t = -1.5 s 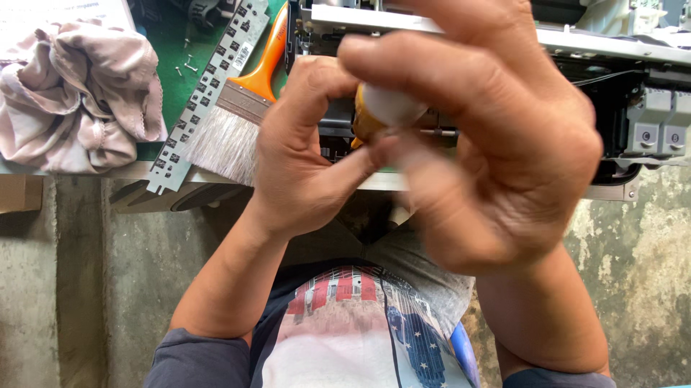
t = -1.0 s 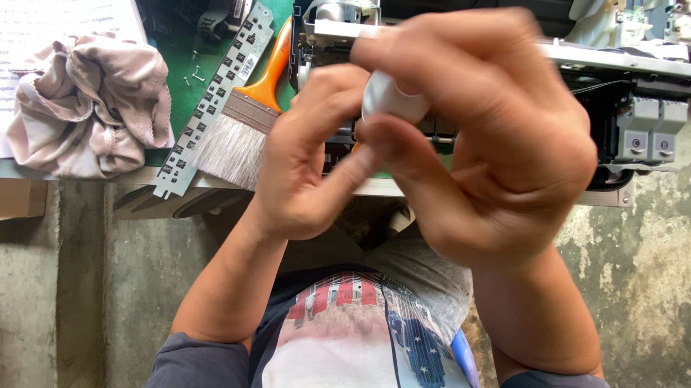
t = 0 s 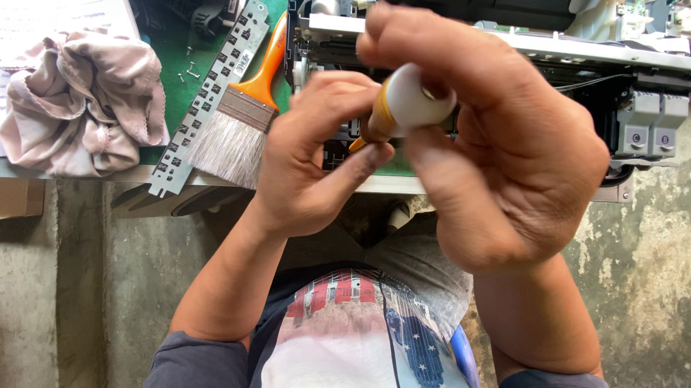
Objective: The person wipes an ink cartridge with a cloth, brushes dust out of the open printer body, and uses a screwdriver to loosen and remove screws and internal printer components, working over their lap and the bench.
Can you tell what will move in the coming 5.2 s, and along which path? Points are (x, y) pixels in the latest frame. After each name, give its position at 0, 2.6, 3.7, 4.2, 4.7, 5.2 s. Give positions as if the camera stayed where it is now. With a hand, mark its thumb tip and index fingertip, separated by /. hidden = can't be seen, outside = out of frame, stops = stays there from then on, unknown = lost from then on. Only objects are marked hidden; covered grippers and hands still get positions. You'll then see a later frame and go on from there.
orange and white screwdriver: (397, 106) hidden outside outside outside outside
left hand: (385, 156)/(381, 112) (240, 100)/(250, 65) (332, 136)/(307, 103) stops

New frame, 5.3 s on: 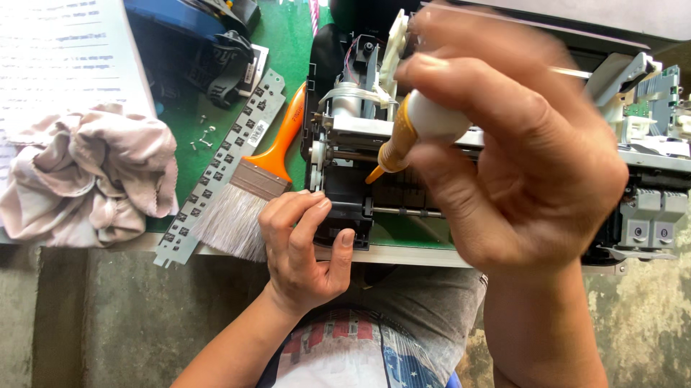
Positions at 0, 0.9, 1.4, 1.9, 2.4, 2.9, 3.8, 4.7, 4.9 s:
orange and white screwdriver: (410, 129) (431, 177) (432, 182) (424, 170) (421, 178) (420, 171) (426, 182) (568, 166) (560, 154)
small silver screw: hidden hidden hidden hidden hidden hidden hidden (370, 212) (355, 200)
left hand: (348, 228)/(327, 204) (416, 202)/(416, 144) (414, 209)/(421, 152) (419, 202)/(416, 147) (411, 195)/(406, 146) (419, 200)/(414, 138) (411, 208)/(410, 159) (369, 216)/(360, 173) (341, 204)/(341, 195)
right hand: (375, 180)/(416, 82) (404, 208)/(440, 136) (425, 200)/(438, 154) (410, 199)/(428, 137) (409, 198)/(419, 143) (395, 203)/(424, 150) (406, 203)/(438, 146) (661, 185)/outside (670, 181)/(688, 144)

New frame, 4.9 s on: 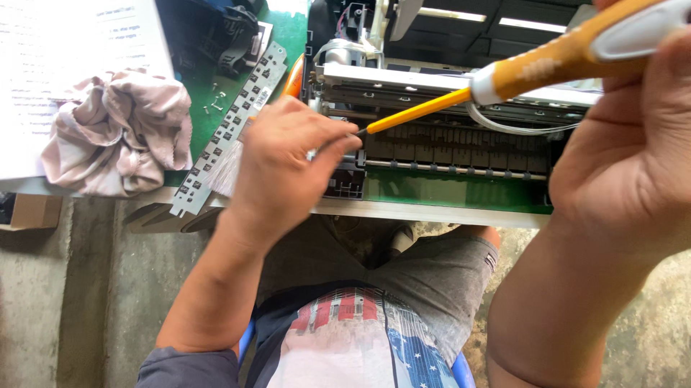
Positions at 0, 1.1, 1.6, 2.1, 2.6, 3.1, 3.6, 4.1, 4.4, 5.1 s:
orange and white screwdriver: (540, 67) (587, 167) (504, 212) (497, 228) (484, 237) (480, 234) (481, 235) (485, 235) (484, 230) (482, 219)
black plastic cover piece: (348, 157) (348, 157) (348, 157) (348, 157) (348, 157) (354, 132) (248, 115) (220, 147) (216, 151) (216, 151)
small silver screw: (357, 133) hidden hidden hidden hidden hidden hidden hidden hidden (250, 91)
left hand: (345, 137)/(345, 127) (251, 98)/(254, 73) (291, 176)/(305, 164) (311, 210)/(311, 186) (336, 165)/(313, 164) (328, 159)/(313, 170) (207, 141)/(195, 160) (187, 155)/(170, 165) (239, 163)/(219, 150) (331, 176)/(294, 137)
right hand: (636, 74)/(649, 38) outside/(664, 122) (551, 163)/(528, 146) (531, 190)/(511, 174) (508, 201)/(493, 182) (503, 198)/(488, 177) (504, 199)/(486, 183) (509, 200)/(493, 186) (505, 196)/(491, 184) (499, 189)/(485, 179)

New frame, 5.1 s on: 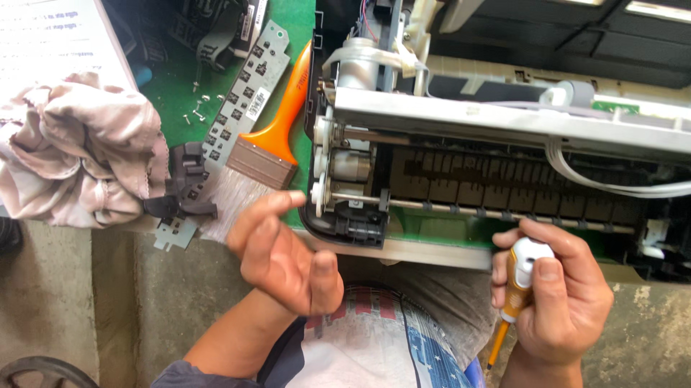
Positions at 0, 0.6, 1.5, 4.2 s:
orange and white screwdriver: (517, 291) (547, 265) (523, 283) (577, 287)
left hand: (321, 254)/(264, 219) (294, 282)/(282, 252) (292, 282)/(287, 258) (326, 239)/(325, 237)
right hand: (548, 258)/(529, 232) (561, 252)/(543, 231) (560, 260)/(547, 235) (574, 255)/(543, 269)

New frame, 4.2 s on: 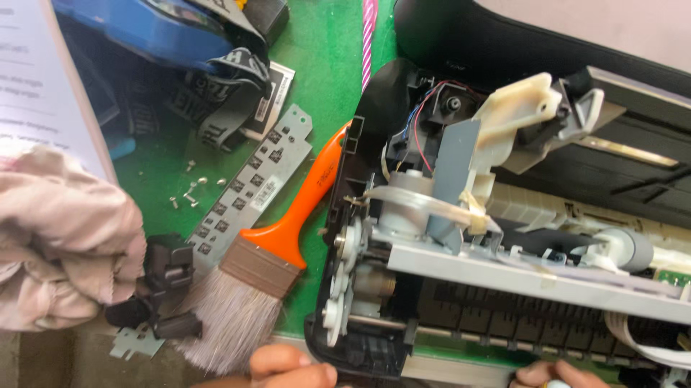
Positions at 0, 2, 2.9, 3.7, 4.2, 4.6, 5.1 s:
orange and white screwdriver: (553, 384) hidden outside outside outside outside outside
left hand: (333, 375)/(334, 378) (346, 366)/(346, 371) outside outside outside outside outside
right hand: (550, 349)/(521, 359) (545, 321)/(519, 338) outside/(543, 383) (535, 329)/(509, 335) outside/(544, 384) outside outside

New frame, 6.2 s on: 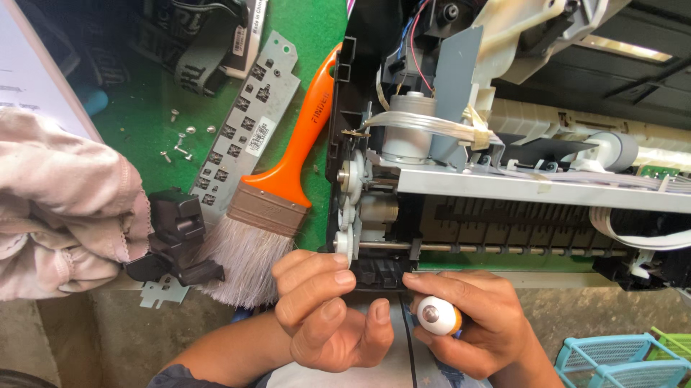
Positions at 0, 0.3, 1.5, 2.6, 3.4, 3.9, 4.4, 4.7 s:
orange and white screwdriver: (438, 316) (445, 320) (479, 332) (494, 342) (497, 348) (485, 342) (483, 334) (485, 336)
left hand: (382, 299)/(337, 298) (387, 313)/(340, 312) (396, 308)/(366, 317) (387, 291)/(359, 299) (388, 291)/(356, 292) (389, 291)/(353, 295) (392, 289)/(354, 297) (399, 297)/(367, 294)
right hand: (422, 327)/(414, 276) (427, 335)/(419, 281) (470, 367)/(434, 304) (484, 379)/(448, 315) (487, 386)/(450, 322) (474, 377)/(439, 316) (476, 373)/(435, 310) (479, 378)/(434, 311)

